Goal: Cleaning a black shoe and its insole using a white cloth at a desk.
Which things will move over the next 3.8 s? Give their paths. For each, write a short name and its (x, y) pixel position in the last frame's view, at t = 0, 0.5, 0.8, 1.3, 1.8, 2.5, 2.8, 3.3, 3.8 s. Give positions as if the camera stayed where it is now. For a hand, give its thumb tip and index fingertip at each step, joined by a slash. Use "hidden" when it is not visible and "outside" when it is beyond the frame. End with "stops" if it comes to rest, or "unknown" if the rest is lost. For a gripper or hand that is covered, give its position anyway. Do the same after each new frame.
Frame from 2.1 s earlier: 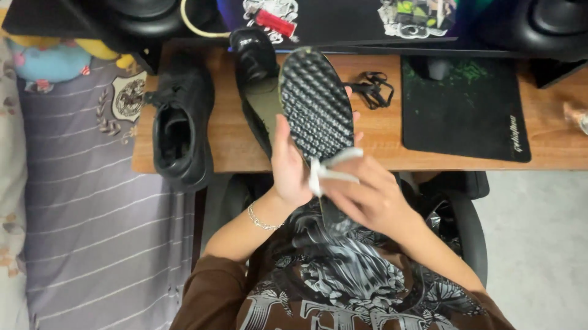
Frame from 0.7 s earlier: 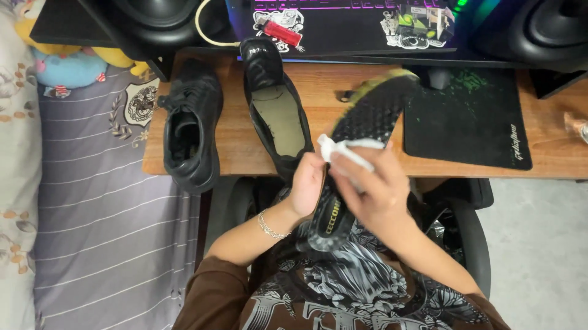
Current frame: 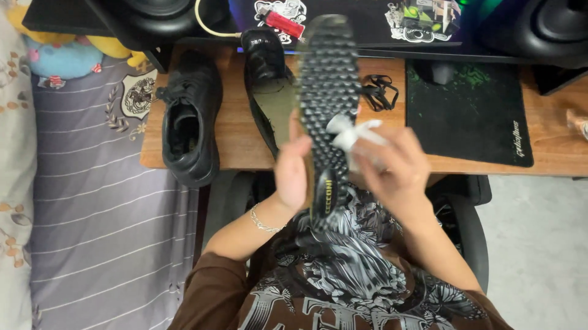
yellow and black insole: (327, 124) (354, 140) (359, 146) (363, 169) (361, 165) (349, 158) (346, 161) (347, 162) (346, 155)
white cloth: (352, 134) (422, 133) (421, 166) (400, 119) (398, 99) (344, 145) (384, 119) (367, 135) (335, 159)
left hand: (305, 140)/(309, 107) (370, 176)/(336, 106) (355, 153)/(360, 121) (357, 182)/(376, 144) (350, 176)/(367, 127) (329, 161)/(354, 136) (329, 145)/(356, 102) (332, 140)/(359, 123) (320, 135)/(356, 128)
right hand: (359, 151)/(361, 145) (430, 146)/(437, 134) (417, 174)/(424, 171) (393, 140)/(387, 139) (394, 120)/(390, 114) (351, 159)/(340, 156) (381, 124)/(385, 119) (368, 141)/(366, 141) (342, 165)/(331, 163)

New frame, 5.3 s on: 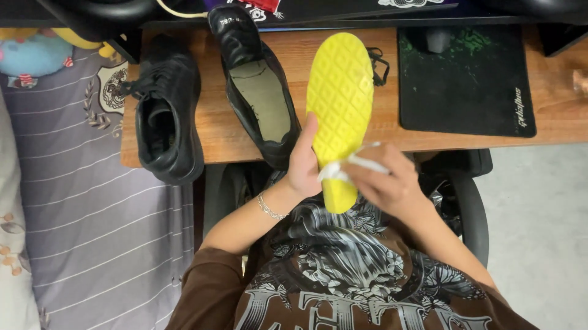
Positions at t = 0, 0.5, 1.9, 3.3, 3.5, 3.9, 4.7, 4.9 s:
yellow and black insole: (339, 124) (349, 130) (343, 136) (351, 136) (343, 137) (344, 132) (345, 139) (345, 138)
white cloth: (347, 166) (341, 134) (376, 157) (395, 104) (376, 146) (371, 172) (367, 184) (367, 183)
left hand: (314, 114)/(353, 107) (324, 123)/(357, 119) (333, 122)/(345, 113) (348, 129)/(343, 125) (329, 122)/(331, 115) (333, 120)/(332, 118) stops
right hand: (354, 167)/(347, 166) (351, 147)/(348, 139) (371, 150)/(377, 152) (380, 102)/(404, 100) (362, 144)/(384, 137) (356, 163)/(378, 161) (348, 186)/(374, 179) (353, 179)/(376, 174)

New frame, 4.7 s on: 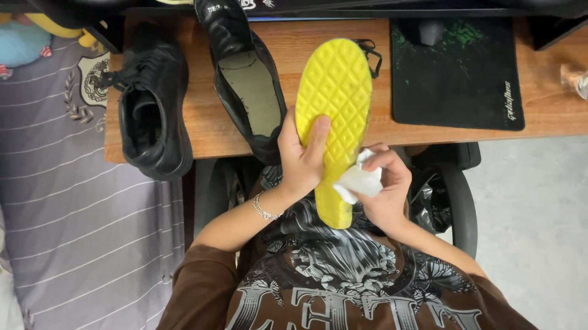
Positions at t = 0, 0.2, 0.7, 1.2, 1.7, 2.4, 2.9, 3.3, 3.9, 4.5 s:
yellow and black insole: (337, 133) (338, 132) (350, 144) (347, 129) (353, 127) (340, 134) (339, 116) (344, 122) (346, 106) (310, 112)
white cloth: (359, 179) (359, 178) (404, 86) (389, 132) (359, 138) (343, 138) (329, 168) (356, 107) (326, 164) (353, 213)
left hand: (324, 113)/(324, 114) (326, 115)/(327, 115) (349, 127)/(344, 122) (341, 124)/(343, 128) (316, 124)/(361, 135) (322, 110)/(357, 114) (331, 110)/(327, 73) (338, 122)/(337, 86) (326, 106)/(348, 101) (312, 131)/(316, 89)
right hand: (340, 181)/(366, 174) (345, 174)/(368, 168) (389, 87)/(417, 82) (373, 124)/(395, 132) (355, 134)/(359, 132) (345, 141)/(347, 132) (330, 165)/(334, 158) (353, 114)/(364, 108) (324, 168)/(326, 163) (342, 223)/(354, 206)

